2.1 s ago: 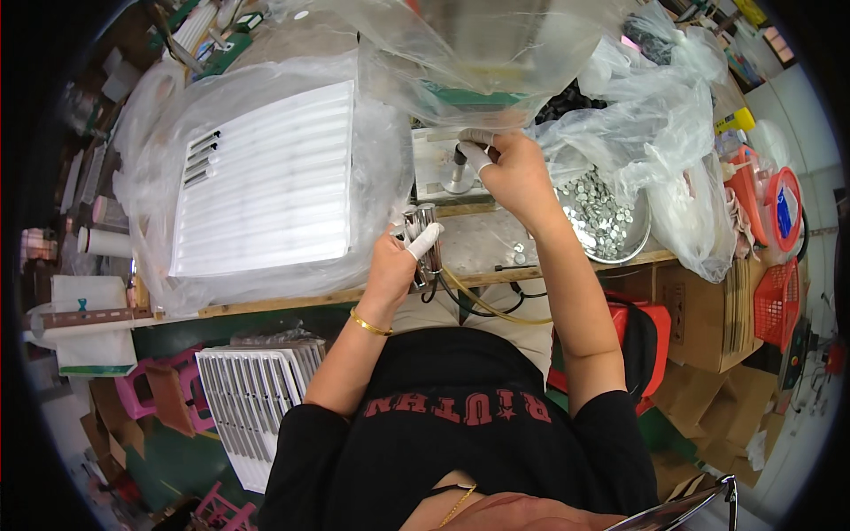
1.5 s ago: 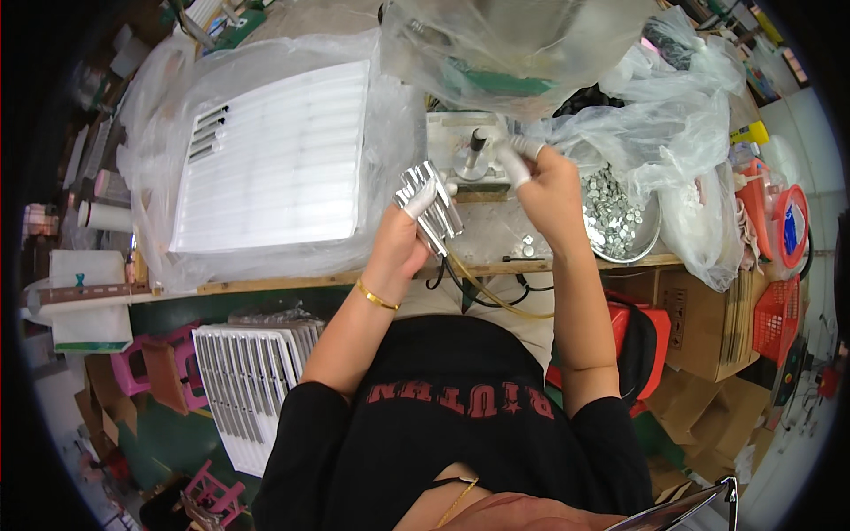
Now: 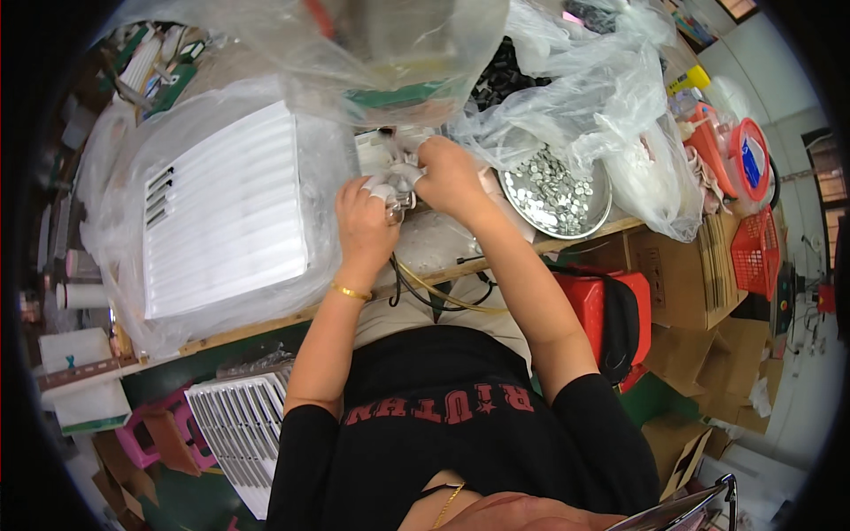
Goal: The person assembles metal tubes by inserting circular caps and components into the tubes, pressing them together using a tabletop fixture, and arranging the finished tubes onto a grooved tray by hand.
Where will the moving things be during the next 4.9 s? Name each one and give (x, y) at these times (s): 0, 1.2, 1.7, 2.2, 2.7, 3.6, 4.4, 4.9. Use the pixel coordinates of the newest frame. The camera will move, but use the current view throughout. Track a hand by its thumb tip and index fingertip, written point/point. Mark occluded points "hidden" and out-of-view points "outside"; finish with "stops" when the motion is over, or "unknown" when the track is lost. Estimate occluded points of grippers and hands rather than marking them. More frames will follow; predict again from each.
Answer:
bunch of chrome tubes: (396, 199) (385, 168) (395, 186) (392, 221) (394, 227) (392, 236) (393, 237) (380, 229)
black plastic insert: hidden hidden hidden (474, 139) (456, 149) (409, 154) stops
left hand: (393, 206)/(391, 188) (405, 168)/(391, 156) (410, 173)/(395, 151) (407, 221)/(399, 201) (412, 231)/(402, 209) (409, 241)/(403, 223) (412, 241)/(403, 221) (404, 235)/(394, 213)
right hand: (406, 168)/(419, 159) (425, 167)/(423, 153) (481, 103)/(476, 98) (475, 150)/(472, 129) (454, 160)/(455, 136) (467, 166)/(472, 149) (523, 188)/(526, 179) (420, 147)/(418, 137)

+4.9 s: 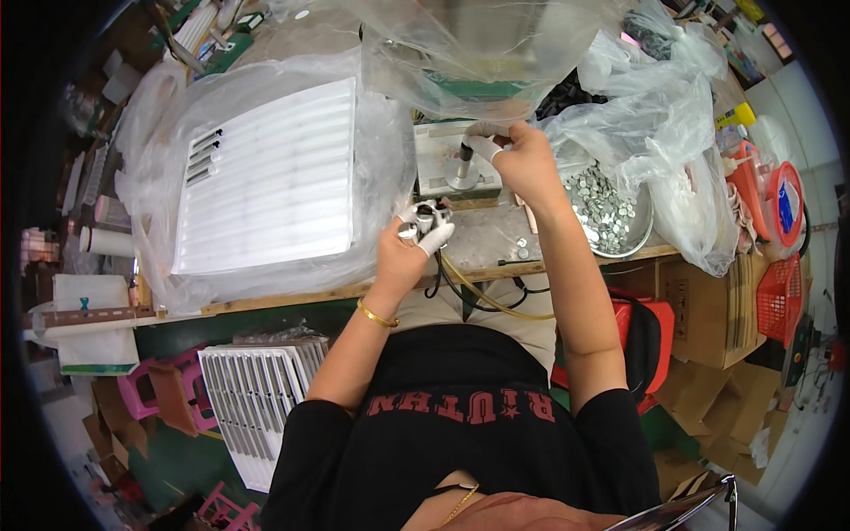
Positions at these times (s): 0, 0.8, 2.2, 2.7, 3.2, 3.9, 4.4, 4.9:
bunch of chrome tubes: (425, 220) (409, 210) (460, 204) (420, 187) (439, 159) (401, 210) (428, 222) (417, 232)
single chrome tube: hidden (431, 192) (475, 161) (456, 137) hidden hidden hidden hidden
black plastic insert: hidden hidden hidden hidden hidden (534, 128) (458, 137) (459, 147)
left hand: (448, 229)/(441, 206) (404, 186)/(417, 171) (448, 208)/(451, 194) (440, 182)/(431, 172) (463, 159)/(452, 149) (427, 204)/(413, 179) (435, 205)/(435, 191) (405, 204)/(425, 198)
right hand: (474, 145)/(473, 136) (434, 225)/(439, 218) (477, 180)/(478, 160) (463, 161)/(465, 148) (494, 148)/(490, 135) (524, 140)/(527, 119) (457, 154)/(462, 133) (572, 193)/(570, 181)

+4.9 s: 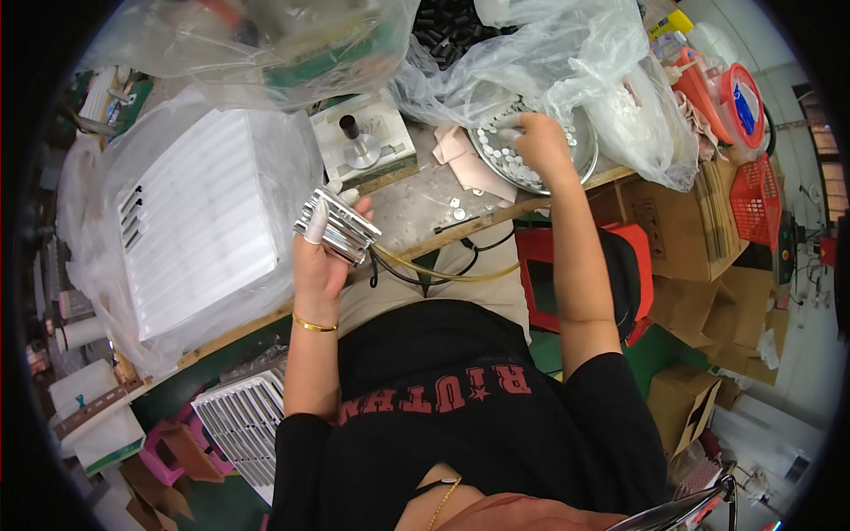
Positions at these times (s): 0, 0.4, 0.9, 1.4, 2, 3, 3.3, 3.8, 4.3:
bunch of chrome tubes: (339, 226) (350, 223) (349, 224) (348, 226) (350, 222) (339, 214) (330, 193) (336, 181) (321, 189)
left hand: (316, 202)/(337, 187) (331, 197)/(349, 185) (328, 199)/(346, 185) (327, 201)/(345, 187) (329, 200)/(347, 186) (287, 202)/(320, 174) (296, 188)/(325, 167) (324, 160)/(343, 167) (294, 166)/(314, 165)
right hand: (499, 135)/(494, 124) (522, 147)/(506, 138) (506, 140)/(499, 132) (494, 141)/(494, 135) (504, 143)/(502, 144) (379, 125)/(377, 110) (355, 223)/(355, 204) (365, 213)/(361, 199) (392, 220)/(379, 197)

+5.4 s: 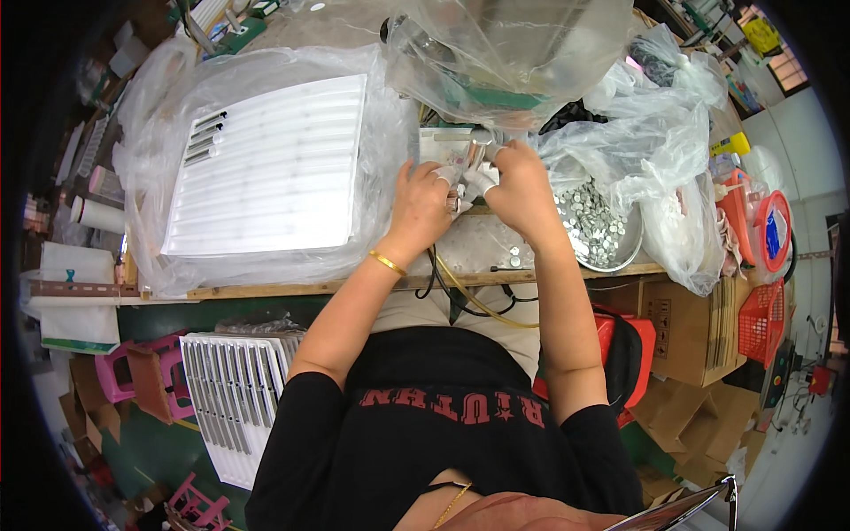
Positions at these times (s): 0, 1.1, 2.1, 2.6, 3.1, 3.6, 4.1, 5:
bunch of chrome tubes: (457, 198) (556, 133) (338, 341) (279, 402) hidden hidden hidden hidden
bunch of chrome tubes: (205, 138) (205, 138) (205, 138) (205, 138) (205, 138) (224, 132) (225, 130) (219, 146)
left hand: (452, 200)/(444, 191) (533, 179)/(524, 164) (281, 446)/(258, 443) (256, 454)/(242, 457) (197, 227)/(190, 201) (216, 155)/(225, 114) (209, 154)/(218, 128) (212, 161)/(210, 147)
right hand: (474, 174)/(480, 157) (524, 151)/(529, 130) (478, 196)/(483, 166) (460, 201)/(461, 175) (433, 249)/(434, 223) (439, 252)/(437, 231) (440, 253)/(436, 231) (424, 256)/(425, 235)

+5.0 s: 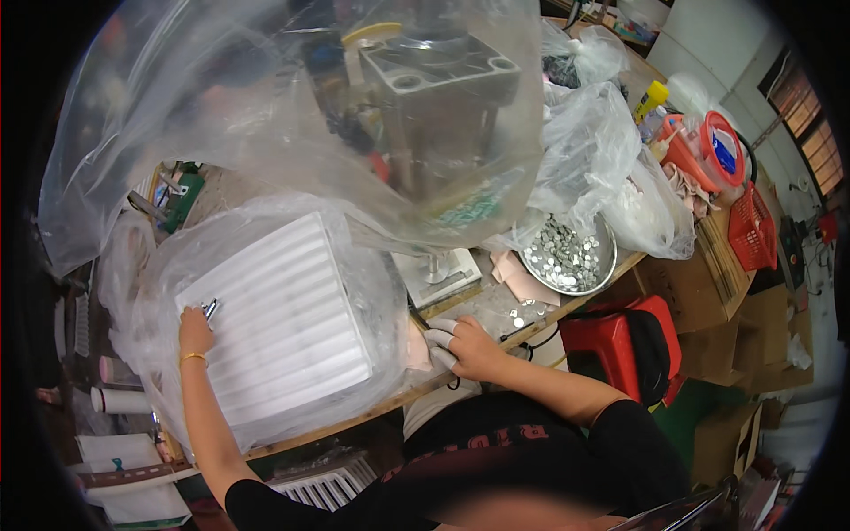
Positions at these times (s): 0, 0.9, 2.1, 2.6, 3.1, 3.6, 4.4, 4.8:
bunch of chrome tubes: (209, 312) (204, 321) (207, 329) (204, 334) (334, 344) (432, 333) (433, 324) (418, 329)
black plastic insert: hidden hidden (462, 249) (435, 250) stops
left hand: (208, 327)/(200, 315) (192, 329)/(191, 325) (193, 341)/(194, 332) (189, 345)/(188, 338) (335, 339)/(312, 334) (434, 334)/(412, 323) (450, 324)/(426, 312) (435, 323)/(414, 317)
right hand: (437, 352)/(430, 335) (493, 185)/(495, 181) (462, 262)/(459, 242) (434, 270)/(440, 247) (534, 247)/(532, 240) (529, 242)/(528, 235) (449, 244)/(442, 235) (437, 240)/(424, 226)

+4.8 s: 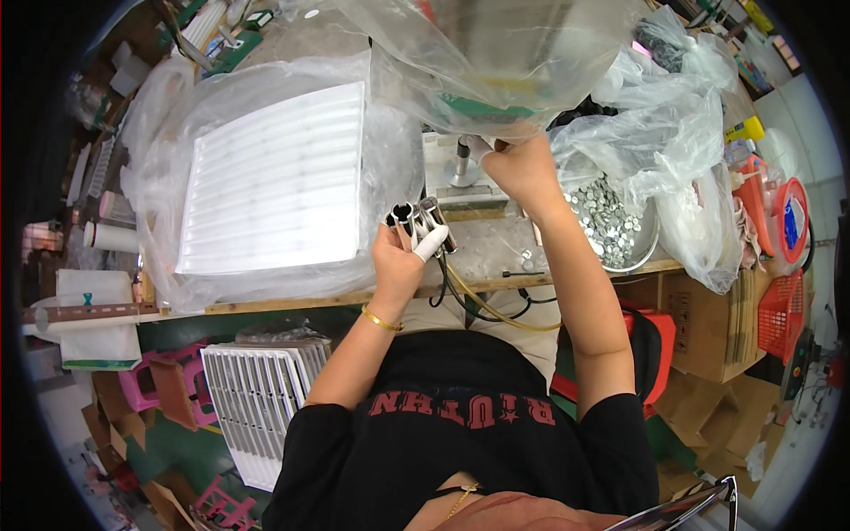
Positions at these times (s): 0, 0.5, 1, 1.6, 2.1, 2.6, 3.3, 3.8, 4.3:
bunch of chrome tubes: (420, 224) (423, 212) (440, 203) (479, 201) (483, 215) (449, 223) (469, 167) (326, 213) (300, 211)
single chrome tube: hidden hidden hidden (533, 147) (509, 152) (470, 149) hidden hidden hidden
left hand: (443, 229)/(423, 214) (443, 213)/(431, 197) (460, 210)/(451, 193) (452, 207)/(454, 198) (459, 222)/(461, 213) (435, 233)/(438, 209) (461, 168)/(461, 145) (309, 219)/(309, 200) (309, 228)/(303, 211)
right hand: (478, 142)/(470, 124) (476, 145)/(471, 127) (465, 237)/(468, 204) (512, 156)/(517, 140) (490, 169)/(497, 158) (472, 159)/(480, 148) (490, 172)/(495, 145) (541, 111)/(542, 109) (539, 134)/(540, 119)

